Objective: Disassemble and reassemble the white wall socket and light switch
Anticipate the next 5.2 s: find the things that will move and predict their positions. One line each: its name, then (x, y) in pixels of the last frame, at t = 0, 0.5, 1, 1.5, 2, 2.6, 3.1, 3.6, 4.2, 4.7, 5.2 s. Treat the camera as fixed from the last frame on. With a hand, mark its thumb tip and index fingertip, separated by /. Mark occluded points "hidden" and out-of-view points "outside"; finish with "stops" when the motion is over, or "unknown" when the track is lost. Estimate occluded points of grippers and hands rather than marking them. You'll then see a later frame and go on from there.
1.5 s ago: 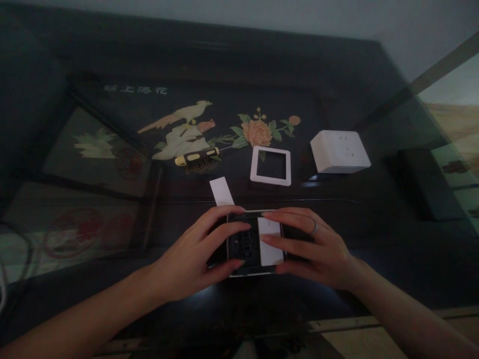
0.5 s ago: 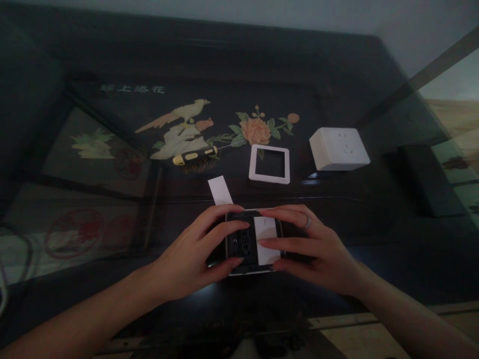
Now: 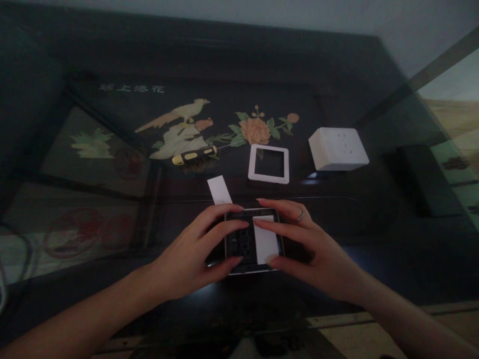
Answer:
light switch body with dark inner plate: (252, 241) (252, 241) (253, 241) (235, 246) (234, 247) (237, 246) (236, 246) (235, 251) (238, 286) (245, 300) (249, 301)
white switch rocker: (266, 239) (266, 240) (267, 240) (274, 225) (266, 234) (265, 235) (261, 237) (262, 239) (274, 268) (281, 287) (281, 291)
left hand: (232, 252)/(247, 227) (232, 249)/(251, 232) (243, 279)/(250, 212) (243, 282)/(234, 206) (244, 278)/(239, 202) (245, 278)/(241, 202) (245, 279)/(242, 202) (245, 287)/(238, 203) (246, 333)/(247, 230) (241, 346)/(260, 263) (245, 334)/(276, 277)
right hand: (267, 259)/(252, 224) (266, 260)/(252, 217) (265, 261)/(259, 218) (274, 252)/(268, 199) (266, 253)/(259, 210) (264, 255)/(256, 212) (261, 258)/(252, 213) (264, 270)/(259, 217) (270, 289)/(262, 205) (283, 320)/(253, 236) (285, 321)/(253, 242)

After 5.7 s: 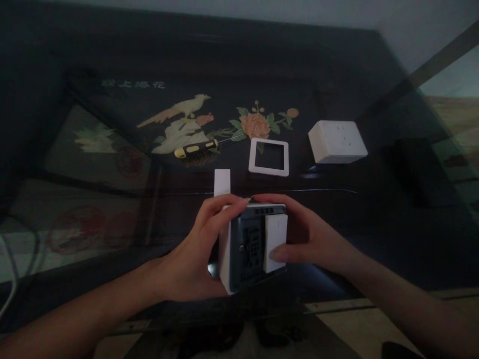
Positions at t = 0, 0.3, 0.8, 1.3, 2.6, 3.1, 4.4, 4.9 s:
light switch body with dark inner plate: (251, 246) (254, 234) (254, 231) (253, 229) (253, 226) (258, 227) (275, 231) (275, 232)
white switch rocker: (276, 242) (269, 230) (265, 228) (264, 227) (263, 224) (263, 224) (263, 228) (262, 229)
white switch rocker: (222, 182) (222, 182) (222, 182) (222, 182) (215, 187) (236, 222) (245, 225) (245, 225)
left hand: (246, 281)/(249, 201) (243, 256)/(248, 195) (244, 257)/(250, 198) (243, 253)/(250, 201) (219, 204)/(220, 173) (236, 242)/(240, 204) (241, 244)/(250, 204) (243, 248)/(245, 214)
right hand: (271, 263)/(257, 201) (267, 249)/(263, 193) (263, 264)/(261, 200) (264, 254)/(261, 202) (264, 255)/(259, 192) (267, 257)/(270, 198) (263, 264)/(273, 203) (264, 265)/(273, 206)

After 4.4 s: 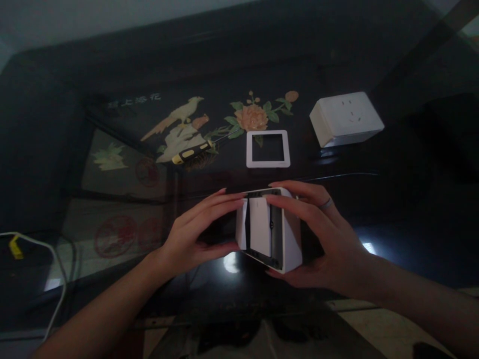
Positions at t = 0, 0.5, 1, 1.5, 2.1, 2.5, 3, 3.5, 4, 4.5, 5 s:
light switch body with dark inner plate: (272, 229) (273, 229) (272, 230) (265, 230) (260, 268) (255, 269) (250, 250) (243, 233) (250, 222) (250, 218) (251, 217)
white switch rocker: (260, 226) (259, 228) (260, 227) (262, 227) (263, 280) (263, 280) (262, 249) (260, 234) (266, 219) (262, 214) (262, 214)
white switch rocker: (242, 224) (243, 225) (244, 224) (240, 224) (229, 266) (228, 271) (229, 247) (231, 236) (240, 221) (240, 217) (240, 216)
left hand: (241, 244)/(245, 202) (244, 248)/(242, 213) (246, 249)/(241, 221) (249, 238)/(240, 197) (241, 302)/(258, 217) (239, 304)/(248, 231) (243, 262)/(246, 201) (244, 241)/(236, 195) (249, 257)/(232, 180) (247, 247)/(237, 183) (246, 248)/(237, 186)
right hand: (266, 264)/(264, 200) (267, 265)/(265, 203) (267, 264)/(266, 204) (271, 261)/(266, 208) (282, 309)/(266, 276) (282, 307)/(263, 284) (274, 275)/(257, 229) (271, 251)/(255, 192) (271, 244)/(260, 185) stops

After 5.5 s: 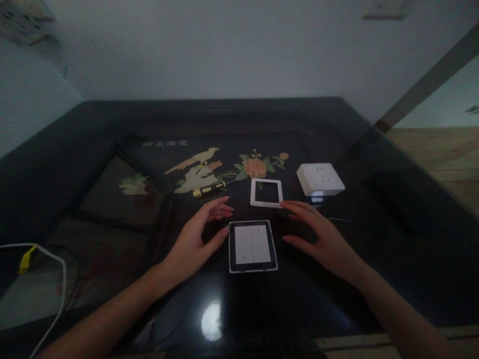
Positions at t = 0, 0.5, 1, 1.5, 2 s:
white square switch frame: (266, 192) (267, 193) (269, 194) (259, 242) (254, 246)
left hand: (228, 226)/(230, 200) (256, 213)/(261, 178) (259, 208)/(263, 178) (245, 276)/(247, 213) (242, 282)/(242, 224)
right hand: (283, 237)/(277, 206) (275, 209)/(272, 182) (276, 207)/(274, 185) (273, 262)/(269, 225) (268, 273)/(264, 234)

